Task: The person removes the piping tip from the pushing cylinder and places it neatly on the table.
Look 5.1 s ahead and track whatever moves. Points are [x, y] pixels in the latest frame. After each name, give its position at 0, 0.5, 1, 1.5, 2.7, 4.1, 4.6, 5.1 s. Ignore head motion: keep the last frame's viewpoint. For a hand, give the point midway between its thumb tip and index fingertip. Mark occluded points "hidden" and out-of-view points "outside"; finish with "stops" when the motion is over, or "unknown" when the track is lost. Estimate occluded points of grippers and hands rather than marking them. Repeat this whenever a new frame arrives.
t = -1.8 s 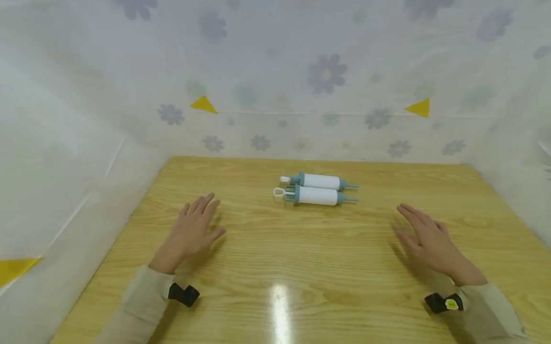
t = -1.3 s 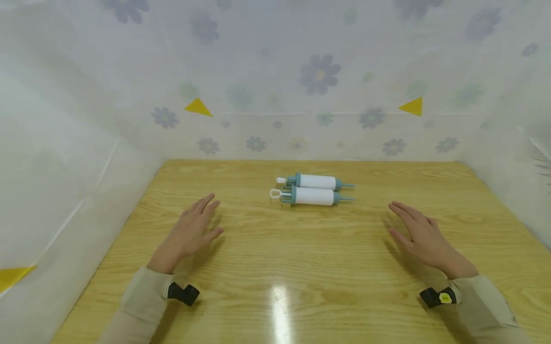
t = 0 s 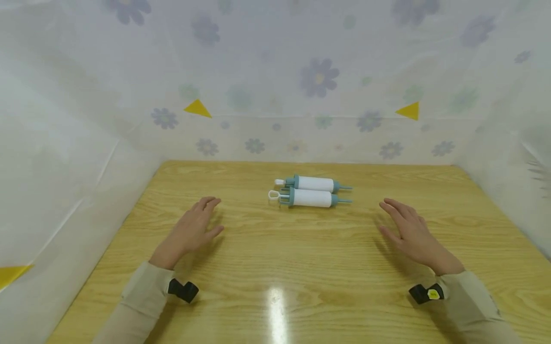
left hand: [223, 213] [229, 213] [237, 214] [238, 216] [248, 210] [263, 200] [267, 202] [271, 195]
right hand: [381, 216] [381, 216] [379, 214] [375, 212] [368, 210] [349, 203] [344, 204] [341, 204]

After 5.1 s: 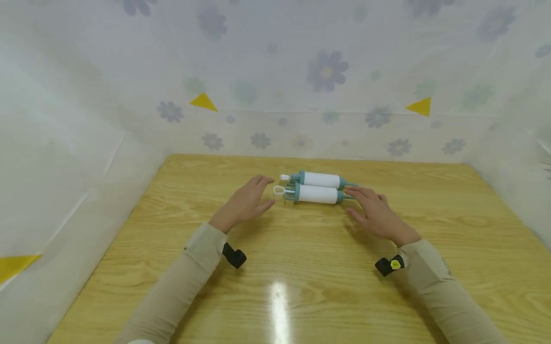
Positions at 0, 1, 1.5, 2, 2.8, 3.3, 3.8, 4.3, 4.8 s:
left hand: [277, 191] [290, 188] [294, 188] [298, 192] [300, 194] [299, 196] [300, 200] stops
right hand: [348, 201] [344, 199] [342, 197] [338, 194] [335, 197] stops

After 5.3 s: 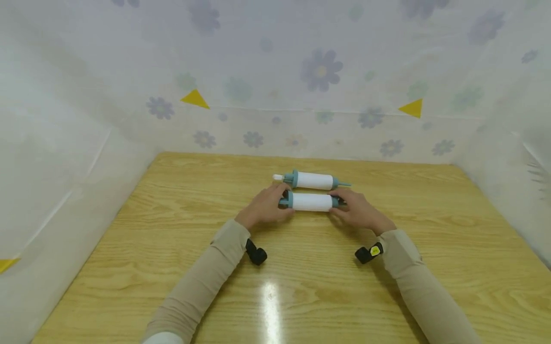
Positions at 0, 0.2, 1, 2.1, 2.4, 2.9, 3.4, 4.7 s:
white piping cylinder with plunger: [310, 202] [310, 202] [311, 201] [312, 195] [318, 188] stops
teal piping tip: [337, 203] [338, 202] [341, 200] [346, 189] [352, 177] stops
left hand: [296, 202] [296, 201] [296, 202] [301, 201] [305, 195] stops
right hand: [331, 202] [331, 203] [335, 201] [343, 188] [348, 180] [351, 179] stops

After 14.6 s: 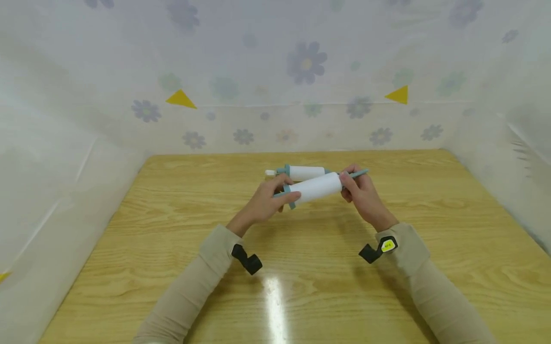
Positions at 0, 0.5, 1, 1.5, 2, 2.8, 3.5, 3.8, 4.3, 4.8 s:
white piping cylinder with plunger: [313, 188] [312, 189] [315, 188] [311, 188] [302, 205] [294, 203] [281, 198] stops
teal piping tip: [351, 176] [351, 175] [350, 177] [357, 172] [357, 171] [354, 173] [345, 179] [341, 182] [336, 186] [334, 182]
left hand: [300, 192] [298, 192] [302, 191] [297, 193] [291, 206] [284, 208] [327, 185] [344, 186] [344, 187] [339, 183]
right hand: [344, 177] [346, 175] [351, 174] [361, 168] [361, 167] [358, 169] [351, 178] [344, 178] stops

